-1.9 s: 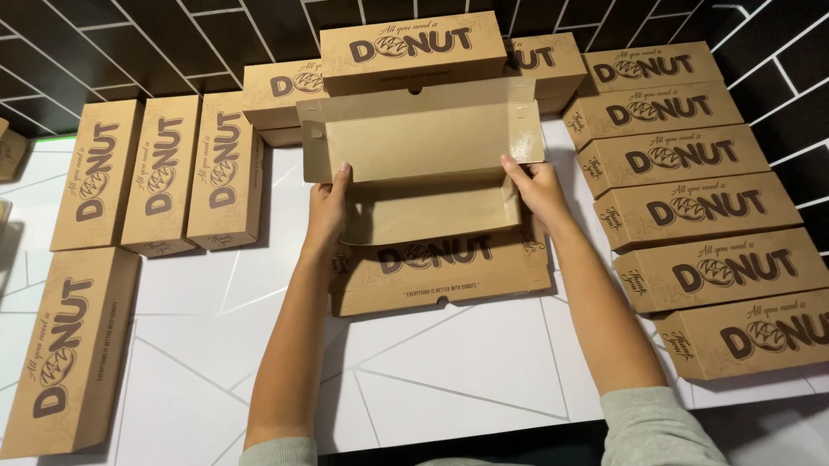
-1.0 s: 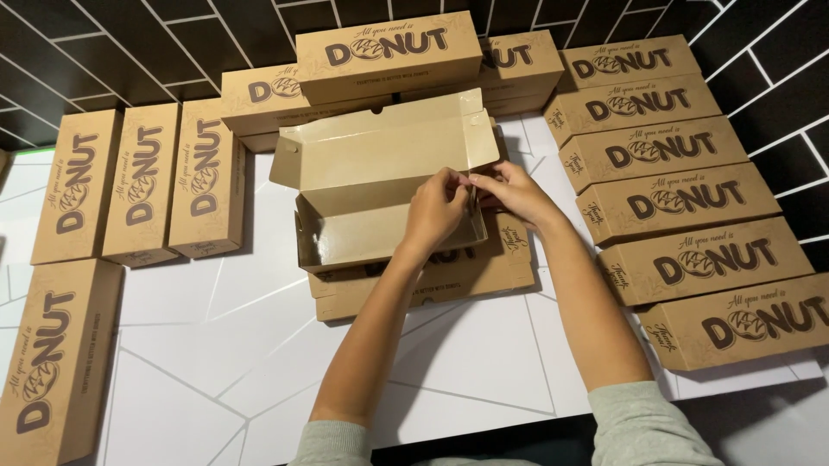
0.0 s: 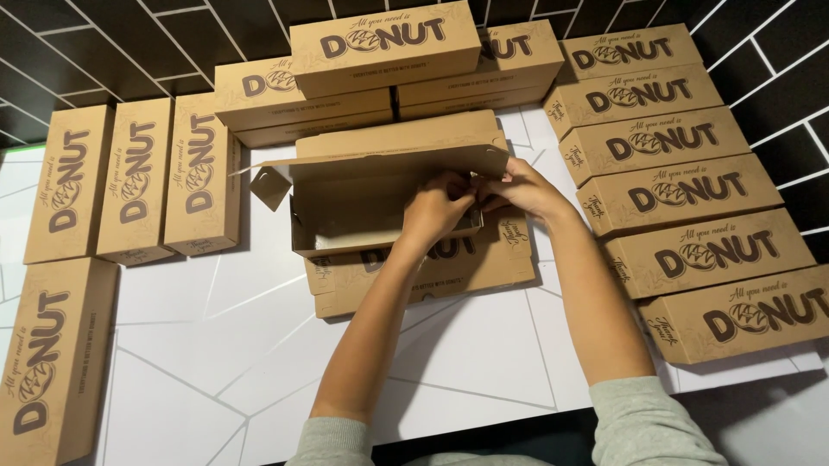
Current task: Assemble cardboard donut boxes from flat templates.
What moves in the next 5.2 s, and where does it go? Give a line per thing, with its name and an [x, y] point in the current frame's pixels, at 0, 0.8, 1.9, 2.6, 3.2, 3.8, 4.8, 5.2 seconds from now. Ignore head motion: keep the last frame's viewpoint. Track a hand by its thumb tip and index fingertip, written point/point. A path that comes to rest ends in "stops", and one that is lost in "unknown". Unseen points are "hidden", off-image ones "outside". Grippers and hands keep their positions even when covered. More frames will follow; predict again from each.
brown cardboard donut box: [380, 197] [380, 198] [387, 191] [421, 184] [443, 195] [443, 203] [438, 200] [415, 163]
left hand: [486, 187]/[460, 197] [467, 195]/[469, 186] [441, 198]/[434, 197] [328, 206]/[316, 204] [346, 221]/[347, 211] [349, 214]/[350, 208] [360, 211]/[342, 202] [312, 182]/[273, 159]
right hand: [477, 188]/[470, 167] [478, 187]/[477, 176] [480, 185]/[477, 171] [469, 169]/[501, 184] [375, 222]/[379, 216] [378, 213]/[387, 198] [384, 230]/[404, 232] [518, 135]/[547, 101]

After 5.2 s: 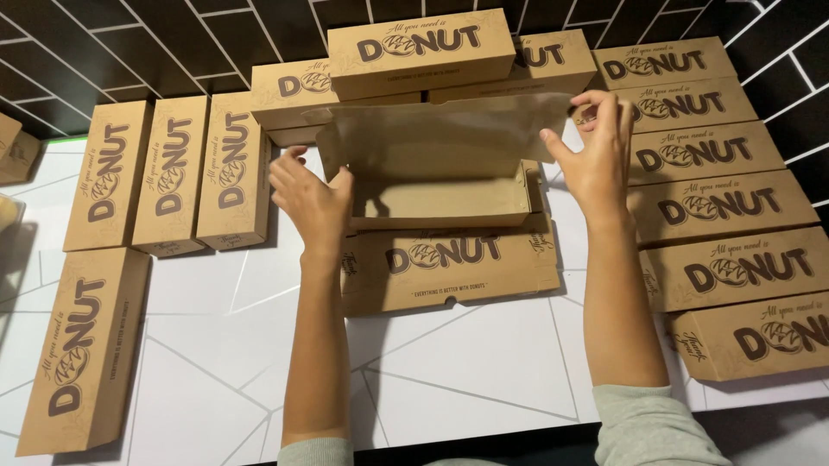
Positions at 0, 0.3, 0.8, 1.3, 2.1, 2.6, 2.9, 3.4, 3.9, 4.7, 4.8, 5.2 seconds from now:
brown cardboard donut box: [440, 162] [432, 157] [348, 188] [356, 183] [351, 184] [351, 189] [350, 192] [350, 189] [350, 186] [346, 179] [346, 182] [349, 185]
left hand: [339, 178]/[303, 153] [431, 178]/[420, 165] [437, 179]/[426, 182] [450, 184]/[443, 183] [451, 183]/[444, 180] [461, 186]/[448, 178] [459, 188]/[447, 188] [455, 190]/[445, 188] [451, 187]/[440, 179] [443, 185]/[443, 168] stops
right hand: [544, 137]/[575, 104] [530, 135]/[541, 117] [461, 180]/[459, 175] [469, 189]/[464, 174] [463, 175]/[464, 173] [464, 172]/[470, 172] [465, 173]/[470, 173] [463, 179]/[464, 178] [462, 176]/[461, 175] [462, 178]/[459, 173] [465, 176]/[463, 173] [452, 187]/[460, 173]

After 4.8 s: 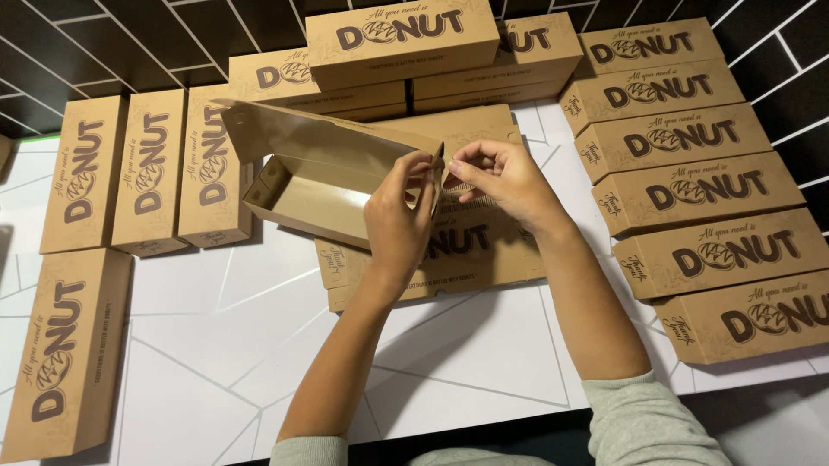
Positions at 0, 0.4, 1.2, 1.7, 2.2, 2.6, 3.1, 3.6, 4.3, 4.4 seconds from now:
brown cardboard donut box: [330, 175] [334, 178] [331, 179] [335, 177] [413, 172] [432, 177] [519, 195] [511, 184] stops
left hand: [431, 175]/[430, 159] [434, 175]/[431, 162] [422, 170]/[425, 167] [426, 176]/[430, 170] [387, 158]/[390, 151] [323, 173]/[327, 150] [408, 196]/[406, 194] [414, 184]/[413, 169] [417, 189]/[414, 172] [424, 190]/[420, 174]
right hand: [452, 165]/[450, 162] [439, 177]/[447, 162] [436, 185]/[442, 165] [458, 184]/[438, 182] [506, 144]/[513, 150] [510, 144]/[512, 186] [431, 207]/[446, 223] [432, 172]/[435, 165] [429, 180]/[430, 165] [423, 182]/[426, 166]

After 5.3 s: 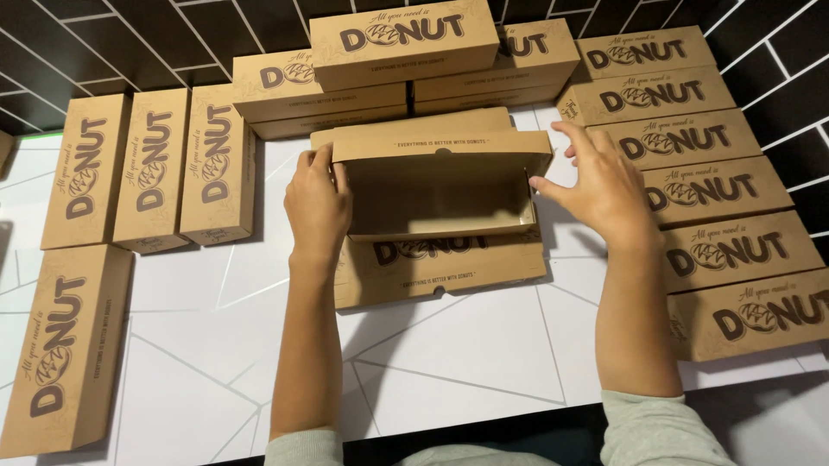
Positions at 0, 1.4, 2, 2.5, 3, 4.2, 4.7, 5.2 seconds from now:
brown cardboard donut box: [440, 184] [441, 233] [158, 364] [113, 349] [103, 349] [125, 351] stops
flat cardboard donut box template: [438, 249] [438, 249] [438, 249] [438, 249] [438, 249] [410, 195] [405, 189] [463, 198]
left hand: [332, 167]/[331, 150] [431, 262]/[427, 207] [202, 354]/[146, 353] [169, 322]/[133, 312] [172, 319]/[138, 299] [351, 254]/[360, 243] [317, 203]/[309, 197] unknown
right hand: [536, 185]/[555, 129] [518, 215]/[511, 178] [508, 216]/[510, 179] [506, 218]/[499, 191] [498, 220]/[489, 204] [475, 258]/[469, 242] [554, 204]/[540, 193] [690, 133]/[681, 120]

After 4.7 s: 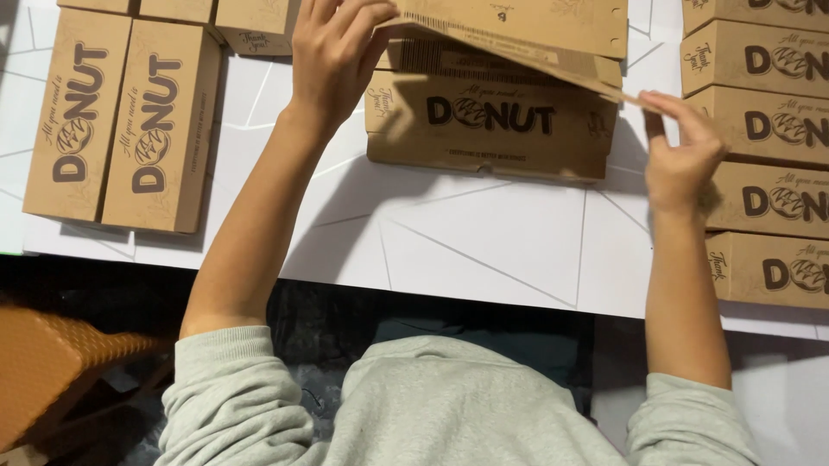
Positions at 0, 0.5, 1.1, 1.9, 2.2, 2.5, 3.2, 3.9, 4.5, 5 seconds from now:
flat cardboard donut box template: [505, 39] [555, 81] [516, 98] [500, 55] [502, 61] [500, 65] [498, 49] [505, 49] [513, 35] [516, 70]
right hand: [661, 114]/[651, 96] outside [626, 30]/outside [574, 120]/[598, 122] [600, 105]/[621, 97] [518, 133]/[517, 98] [518, 148]/[540, 98] [618, 81]/[645, 62] [625, 83]/[635, 71] [691, 48]/[655, 36]

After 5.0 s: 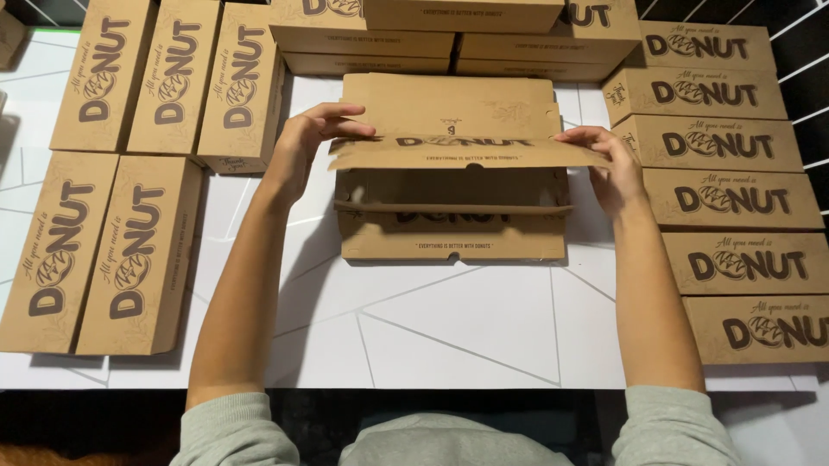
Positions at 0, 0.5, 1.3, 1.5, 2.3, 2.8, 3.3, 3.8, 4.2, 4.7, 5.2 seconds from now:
flat cardboard donut box template: [460, 162] [455, 207] [452, 209] [452, 209] [456, 192] [449, 176] [449, 175] [450, 174] [448, 192] [457, 185] [448, 186]
left hand: [324, 124]/[363, 106] [446, 207]/[441, 171] [431, 197]/[410, 155] [437, 204]/[418, 160] [412, 174]/[433, 137] [430, 172]/[428, 139] [421, 164]/[408, 128] [428, 193]/[408, 132] [421, 215]/[417, 149] [407, 127]/[402, 117] [439, 149]/[439, 116]
right hand: [595, 137]/[567, 128] [465, 204]/[460, 177] [462, 200]/[479, 162] [452, 208]/[460, 169] [509, 172]/[478, 139] [460, 173]/[465, 143] [463, 164]/[476, 133] [472, 169]/[490, 126] [469, 215]/[477, 158] [496, 129]/[495, 110] [447, 146]/[448, 117]

